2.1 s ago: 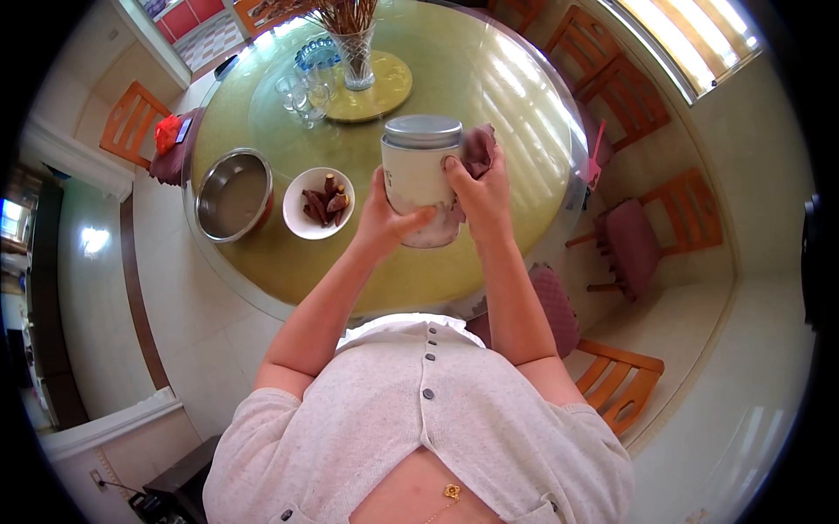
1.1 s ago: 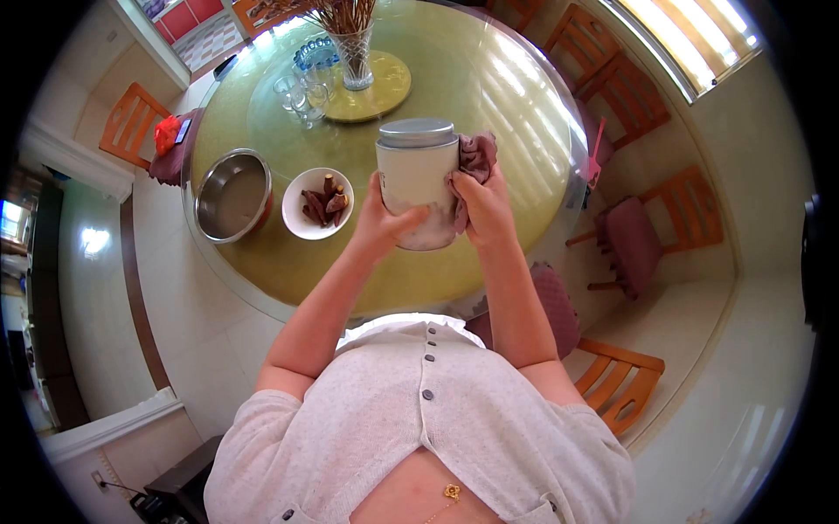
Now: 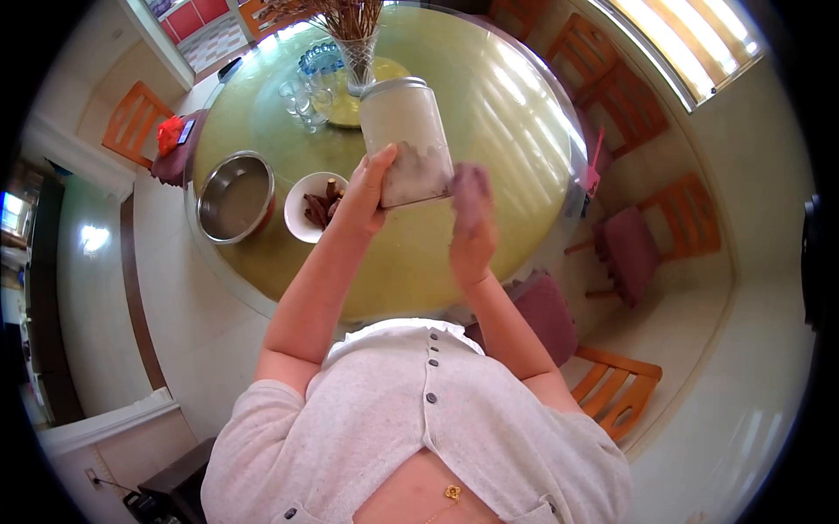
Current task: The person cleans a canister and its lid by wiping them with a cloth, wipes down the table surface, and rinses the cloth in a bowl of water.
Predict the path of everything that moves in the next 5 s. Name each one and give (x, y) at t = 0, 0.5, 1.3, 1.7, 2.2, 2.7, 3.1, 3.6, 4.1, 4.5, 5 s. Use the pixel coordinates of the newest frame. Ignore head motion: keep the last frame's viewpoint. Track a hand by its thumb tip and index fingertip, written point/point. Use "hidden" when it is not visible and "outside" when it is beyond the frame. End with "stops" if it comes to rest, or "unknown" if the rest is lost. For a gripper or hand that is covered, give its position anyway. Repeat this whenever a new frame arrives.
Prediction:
white tea canister: (406, 147) (441, 106) outside (437, 91) (409, 175) (405, 199) (409, 193) (412, 170) (423, 213) (410, 216) (422, 243)
round silver lid: (395, 86) (431, 39) outside (408, 31) hidden hidden hidden (385, 127) (418, 165) (414, 173) (436, 209)
pink cloth: (471, 194) (483, 149) (491, 121) (463, 149) (422, 168) (419, 192) (441, 178) (479, 202) (454, 164) (427, 219) (456, 179)
left hand: (388, 144)/(400, 144) (427, 105)/(433, 105) outside (403, 75)/(448, 88) (385, 158)/(433, 159) (385, 184)/(430, 186) (391, 175)/(434, 176) (389, 161)/(417, 167) (423, 217)/(408, 204) (420, 220)/(394, 204) (426, 266)/(400, 203)
right hand: (449, 208)/(446, 183) (497, 135)/(478, 107) (482, 124)/(482, 97) (453, 147)/(466, 138) (428, 187)/(430, 168) (428, 215)/(419, 192) (444, 201)/(439, 175) (465, 213)/(467, 197) (455, 164)/(449, 153) (420, 231)/(428, 201) (466, 188)/(447, 180)

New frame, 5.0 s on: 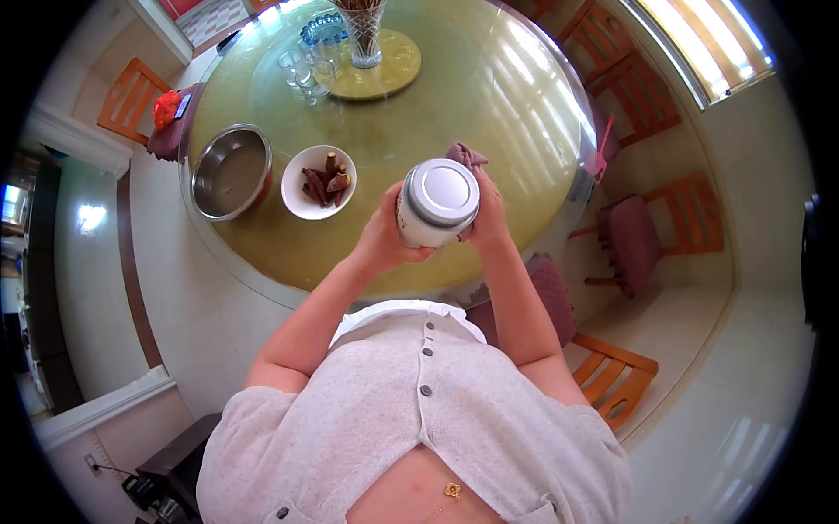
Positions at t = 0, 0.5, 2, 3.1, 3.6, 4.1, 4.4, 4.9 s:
white tea canister: (427, 225) (401, 219) (397, 217) (402, 209) (379, 215) (242, 235) (223, 228) (220, 223)
round silver lid: (443, 190) (432, 203) (432, 203) (464, 186) (431, 172) (236, 181) (211, 174) (221, 167)
pink cloth: (465, 159) (447, 247) (428, 258) stops
left hand: (431, 250)/(405, 182) (414, 248)/(389, 186) (407, 244)/(385, 190) (413, 239)/(379, 186) (390, 245)/(352, 199) (266, 250)/(220, 242) (243, 238)/(203, 235) (240, 233)/(199, 233)
right hand: (476, 169)/(456, 159) (441, 202)/(436, 197) (427, 224)/(429, 169) (491, 174)/(459, 163) (460, 156)/(424, 151) (242, 157)/(230, 170) (203, 169)/(206, 164) (217, 180)/(219, 153)

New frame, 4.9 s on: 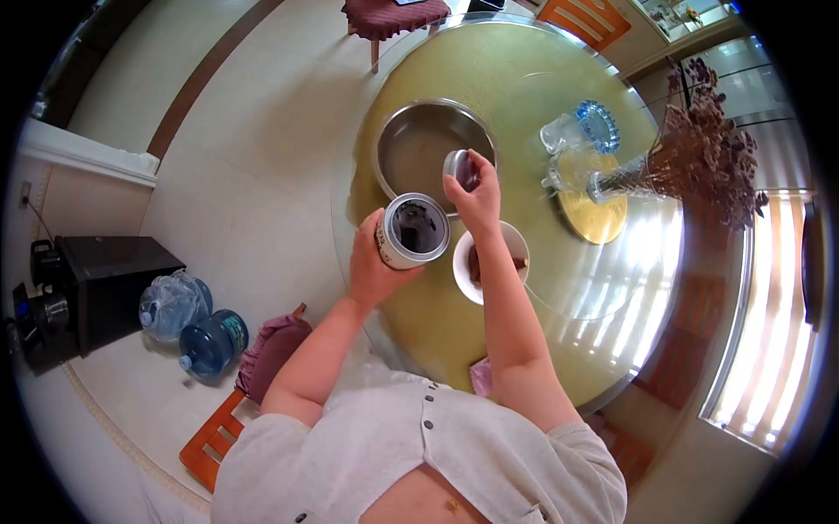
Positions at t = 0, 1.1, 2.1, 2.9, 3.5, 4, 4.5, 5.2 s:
white tea canister: (412, 232) (530, 388) (520, 378) (496, 371) (498, 372) (498, 371) (500, 376) (501, 378)
round silver lid: (460, 172) (558, 404) (567, 414) (502, 363) (503, 365) (503, 364) (505, 371) (506, 372)
pink cloth: (481, 377) (481, 377) (481, 377) (489, 364) (494, 357) (474, 360) (482, 364) (479, 350)
left hand: (419, 263)/(380, 212) (519, 407)/(547, 367) (521, 357)/(535, 366) (514, 366)/(502, 344) (516, 368)/(502, 334) (516, 365)/(508, 338) (515, 369)/(512, 341) (516, 370)/(511, 347)
right hand: (446, 181)/(471, 154) (531, 419)/(576, 385) (547, 421)/(580, 402) (535, 368)/(545, 351) (540, 383)/(538, 377) (526, 373)/(528, 366) (527, 367)/(523, 361) (522, 371)/(517, 369)

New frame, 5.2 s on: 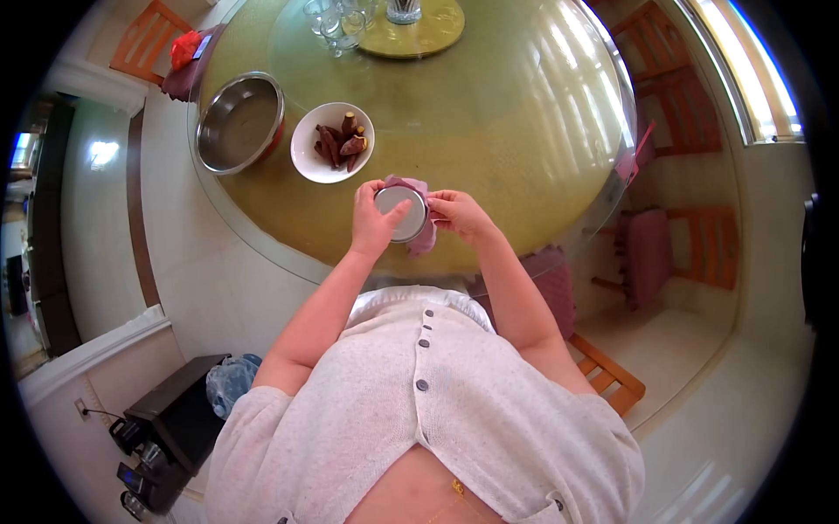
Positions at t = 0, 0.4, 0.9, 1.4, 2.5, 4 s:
pink cloth: (421, 220) (431, 220) (426, 217) (430, 221) (430, 207) (438, 207)
left hand: (405, 203)/(382, 187) (408, 205)/(385, 187) (402, 196)/(381, 190) (403, 201)/(391, 187) (401, 194)/(384, 189) (397, 185)/(390, 183)
right hand: (426, 200)/(424, 202) (413, 186)/(418, 189) (425, 207)/(429, 209) (413, 187)/(414, 184) (426, 220)/(435, 221) (430, 218)/(436, 212)

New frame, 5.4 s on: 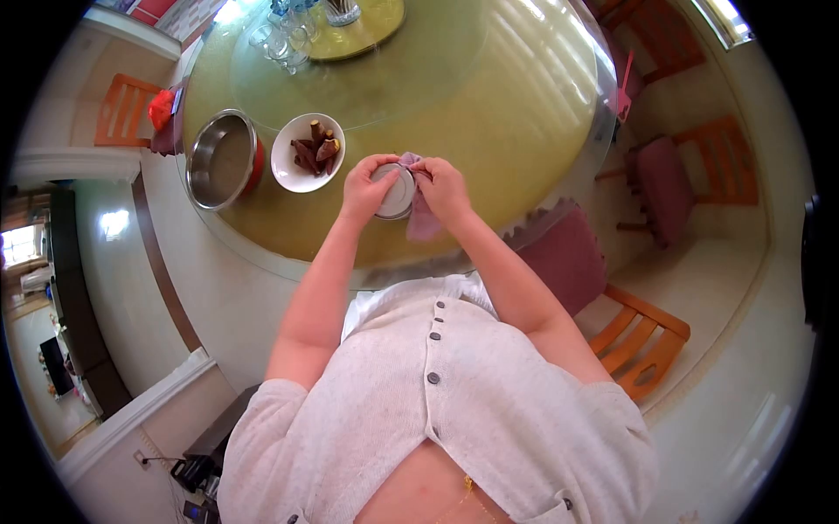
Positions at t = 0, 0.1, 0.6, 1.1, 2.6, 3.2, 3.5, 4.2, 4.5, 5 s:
white tea canister: (393, 202) (394, 203) (397, 205) (396, 205) (395, 191) (404, 193) (403, 190) (397, 182) (397, 182) (401, 170)
round silver lid: (391, 190) (392, 190) (396, 189) (394, 186) (393, 169) (402, 171) (397, 174) (383, 169) (375, 171) (410, 137)
pink cloth: (421, 203) (417, 194) (423, 204) (419, 208) (414, 207) (432, 211) (434, 223) stops
left hand: (397, 174)/(395, 161) (393, 170)/(392, 159) (391, 166)/(392, 162) (378, 165)/(377, 162) (369, 163)/(367, 162) (378, 181)/(347, 168) (419, 209)/(368, 155) (418, 197)/(380, 152) stops
right hand: (417, 177)/(415, 169) (420, 183)/(419, 178) (422, 228)/(415, 216) (421, 227)/(413, 219) (414, 215)/(404, 207) (439, 194)/(441, 183) (406, 184)/(432, 144) (396, 202)/(407, 154) (391, 196)/(402, 151) (441, 164)/(434, 109)

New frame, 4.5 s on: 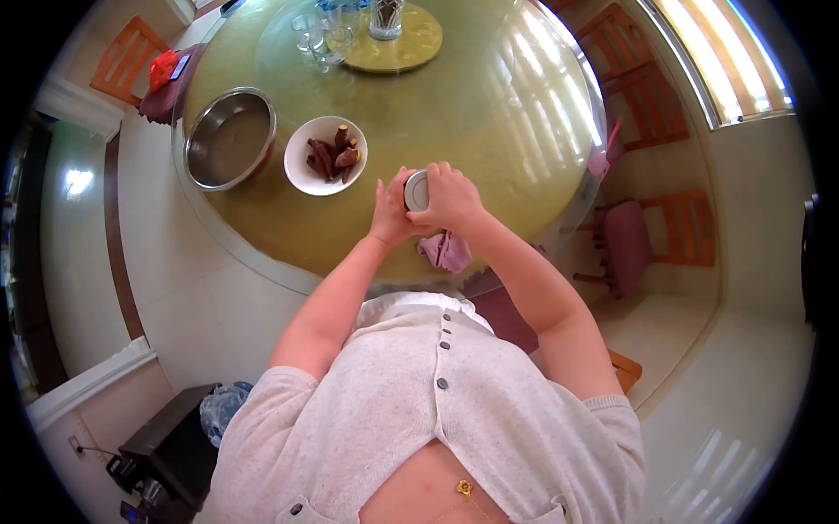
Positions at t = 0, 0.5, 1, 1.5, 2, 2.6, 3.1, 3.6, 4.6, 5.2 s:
white tea canister: (421, 206) (427, 195) (432, 195) (433, 194) (432, 193) (433, 193) stops
round silver lid: (423, 191) (477, 171) (516, 192) stops
pink cloth: (446, 250) (446, 250) (455, 245) (478, 214) (454, 169) (467, 208) (472, 209) (466, 216) (460, 183) (467, 218)
left hand: (434, 223)/(413, 173) (434, 224)/(408, 170) (434, 228)/(417, 159) (439, 220)/(415, 166) (438, 219)/(414, 165) (443, 216)/(413, 167) (429, 229)/(410, 164) (441, 224)/(426, 159) (439, 225)/(422, 158) (446, 224)/(418, 166)
right hand: (418, 218)/(436, 178) (471, 198)/(476, 148) (460, 226)/(478, 213) (468, 188)/(471, 185) (447, 167)/(447, 162) (455, 190)/(462, 188) (460, 191)/(465, 186) (456, 196)/(459, 194) (438, 169)/(440, 157) (456, 194)/(462, 202)

